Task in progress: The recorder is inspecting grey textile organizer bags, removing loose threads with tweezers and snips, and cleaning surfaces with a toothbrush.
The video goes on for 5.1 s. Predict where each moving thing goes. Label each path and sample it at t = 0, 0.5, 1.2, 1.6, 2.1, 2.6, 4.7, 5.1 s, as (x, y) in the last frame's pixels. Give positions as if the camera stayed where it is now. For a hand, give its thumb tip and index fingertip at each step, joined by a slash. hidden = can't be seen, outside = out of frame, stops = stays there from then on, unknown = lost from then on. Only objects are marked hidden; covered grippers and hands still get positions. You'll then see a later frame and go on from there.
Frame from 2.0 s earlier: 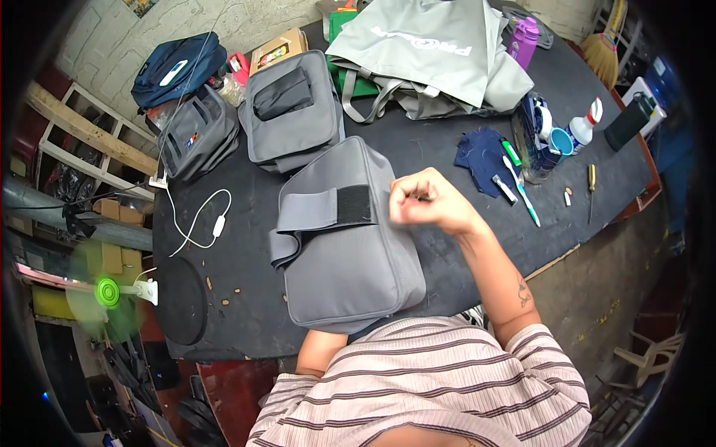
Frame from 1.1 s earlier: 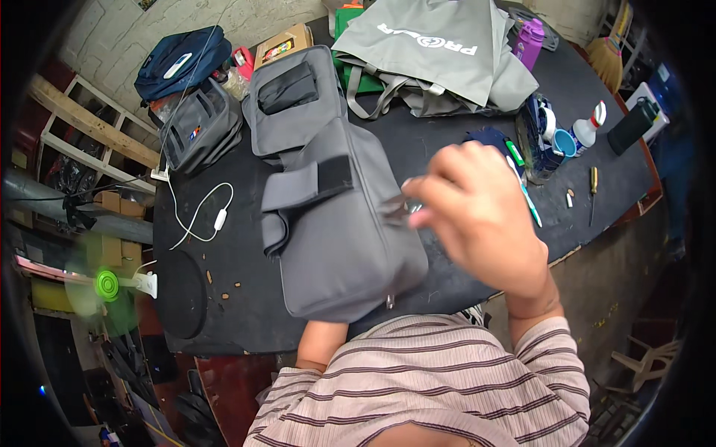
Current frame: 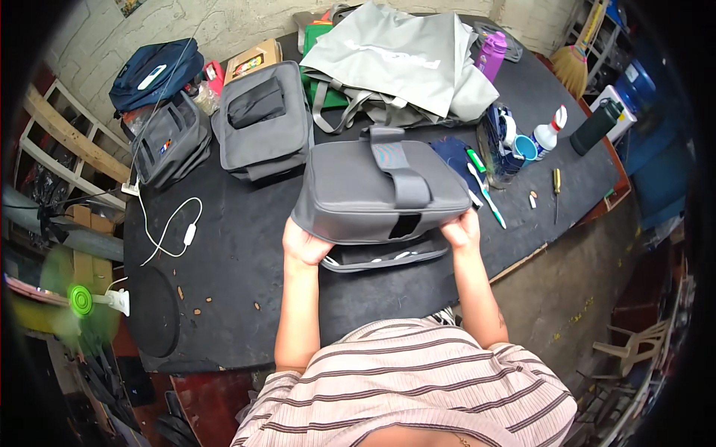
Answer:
grey organizer bag with velcro strap: (383, 199) (378, 200) (354, 152) (360, 146) (357, 151) (351, 151) (353, 144) (354, 142)
teal thread snips: hidden hidden (444, 201) (425, 147) (431, 148) (425, 151) (400, 159) (396, 159)
left hand: (306, 196)/(327, 180) (297, 207)/(313, 185) (359, 142)/(360, 130) (396, 145)/(379, 122) (387, 152)/(370, 115) (380, 150)/(363, 111) (357, 146)/(357, 146) (363, 148)/(365, 150)
right hand: (458, 197)/(451, 185) (473, 179)/(456, 172) (443, 202)/(445, 197) (395, 154)/(402, 158) (397, 154)/(399, 146) (405, 159)/(405, 132) (400, 166)/(409, 149) (394, 169)/(402, 153)

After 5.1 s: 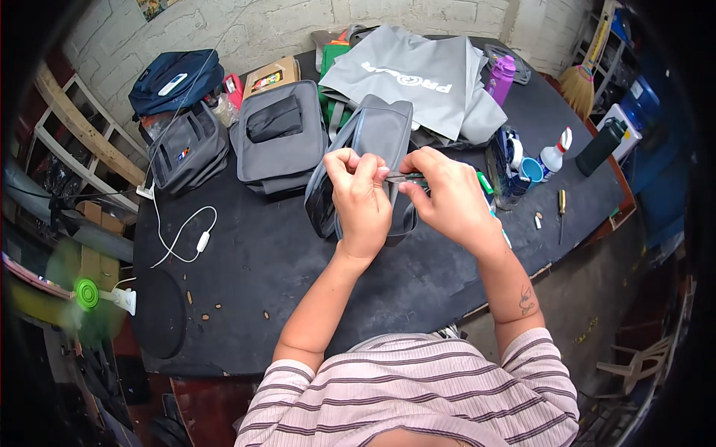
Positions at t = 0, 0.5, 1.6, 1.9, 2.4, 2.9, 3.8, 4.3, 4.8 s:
grey organizer bag with velcro strap: (369, 162) (377, 172) (368, 182) (358, 189) (330, 198) (357, 216) (368, 200) (370, 185) (367, 193)
teal thread snips: (407, 179) hidden (442, 170) (410, 227) (453, 232) (457, 245) stops
left hand: (377, 168)/(379, 170) (389, 176)/(362, 162) (379, 179)/(378, 167) (356, 197)/(358, 184) (351, 264)/(340, 220) (333, 206)/(328, 189) (282, 205)/(305, 195) (343, 203)/(340, 167) (406, 170)/(434, 143)
right hand: (406, 189)/(413, 173) (415, 140)/(417, 134) (422, 190)/(442, 166) (377, 264)/(398, 205) (448, 233)/(457, 223) (450, 220)/(422, 208) (463, 158)/(434, 173) (447, 159)/(439, 158) (429, 201)/(427, 198)

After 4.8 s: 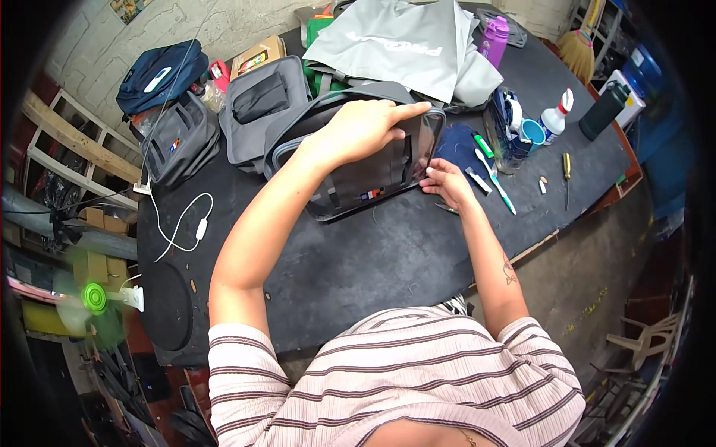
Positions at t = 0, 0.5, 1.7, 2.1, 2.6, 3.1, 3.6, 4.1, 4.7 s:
grey organizer bag with velcro strap: (360, 162) (361, 158) (377, 164) (386, 152) (369, 159) (367, 156) (372, 158) (375, 152) (373, 152)
left hand: (396, 135)/(424, 105) (402, 148)/(434, 120) (436, 109)/(430, 103) (300, 170)/(297, 166) (288, 188)/(287, 191) (300, 200)/(289, 188) (358, 147)/(352, 136) (317, 169)/(303, 123) (302, 153)/(290, 125)
right hand: (427, 167)/(425, 164) (447, 133)/(448, 144) (443, 131)/(443, 128) (454, 143)/(455, 142) (388, 154)/(379, 132) (403, 152)/(395, 124) (411, 133)/(414, 107) (468, 200)/(472, 194) (468, 175)/(474, 165)

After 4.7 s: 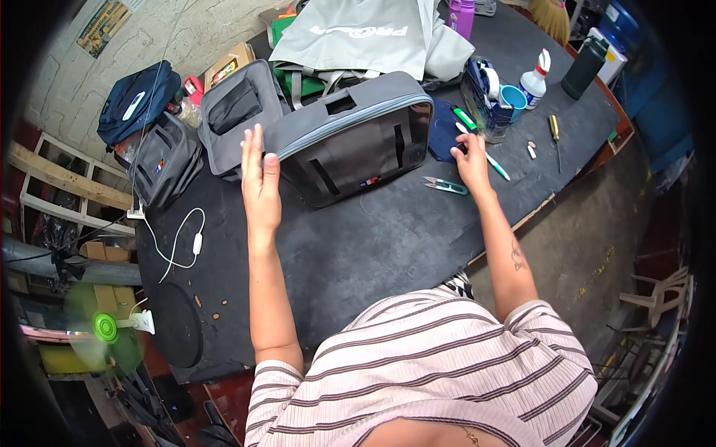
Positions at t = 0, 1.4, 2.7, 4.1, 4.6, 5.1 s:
black and white lighter: (461, 149) (405, 173) (408, 174) (463, 168) stops
left hand: (275, 152)/(261, 127) (330, 218)/(301, 205) (411, 203)/(385, 176) (265, 100)/(269, 88) (335, 113)/(327, 129) (334, 104)/(317, 108)
right hand: (454, 150)/(459, 139) (405, 178)/(416, 170) (405, 177)/(416, 169) (454, 165)/(466, 158) (455, 164)/(459, 162) (435, 154)/(433, 157)

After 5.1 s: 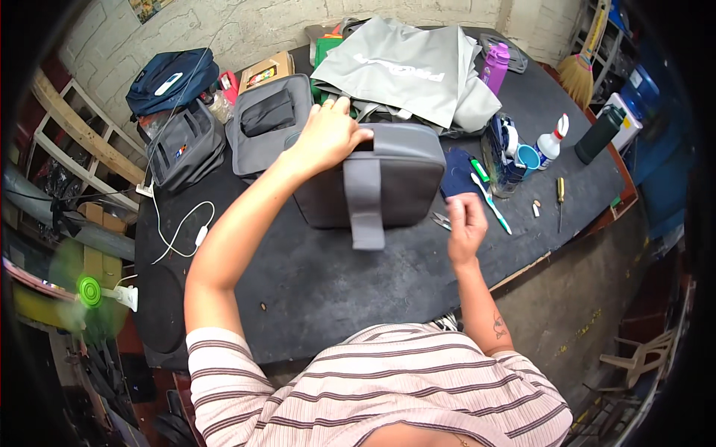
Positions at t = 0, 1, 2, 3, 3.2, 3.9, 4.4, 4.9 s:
grey organizer bag with velcro strap: (369, 179) (370, 186) (377, 218) (385, 226) (386, 226) (367, 221) stops
left hand: (366, 137)/(348, 137) (345, 125)/(373, 128) (385, 218)/(400, 219) (361, 186)/(407, 192) (395, 219)/(406, 215) (356, 172)/(380, 174) (398, 263)/(399, 249) (343, 207)/(371, 211)
right hand: (448, 200)/(445, 203) (388, 226)/(402, 179) (368, 114)/(379, 118) (394, 146)/(395, 148) (361, 107)/(370, 110) (394, 247)/(393, 240) (395, 229)/(393, 221) (390, 264)/(391, 254)

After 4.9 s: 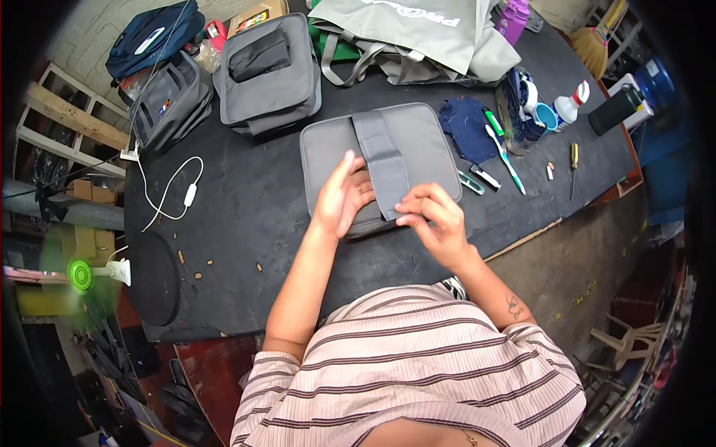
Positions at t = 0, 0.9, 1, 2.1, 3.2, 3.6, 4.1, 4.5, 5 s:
grey organizer bag with velcro strap: (380, 168) (383, 153) (381, 153) (369, 144) (359, 149) stops
white and teal toothbrush: (506, 159) (506, 159) (506, 159) (512, 151) (423, 149) (407, 169) (502, 153) (524, 169) (530, 174)
left hand: (348, 153)/(378, 158) (366, 112)/(378, 112) (366, 112)/(378, 112) (380, 143)/(394, 140) (363, 133)/(381, 132) (368, 134)/(385, 133) (217, 169)/(228, 156) (237, 279)/(208, 273) (442, 275)/(426, 229)
right hand: (402, 219)/(403, 208) (400, 204)/(400, 196) (398, 205)/(399, 197) (520, 165)/(525, 163) (437, 137)/(442, 131) (427, 161)/(434, 155) (512, 174)/(508, 176) (530, 187)/(542, 182) (534, 201)/(541, 193)

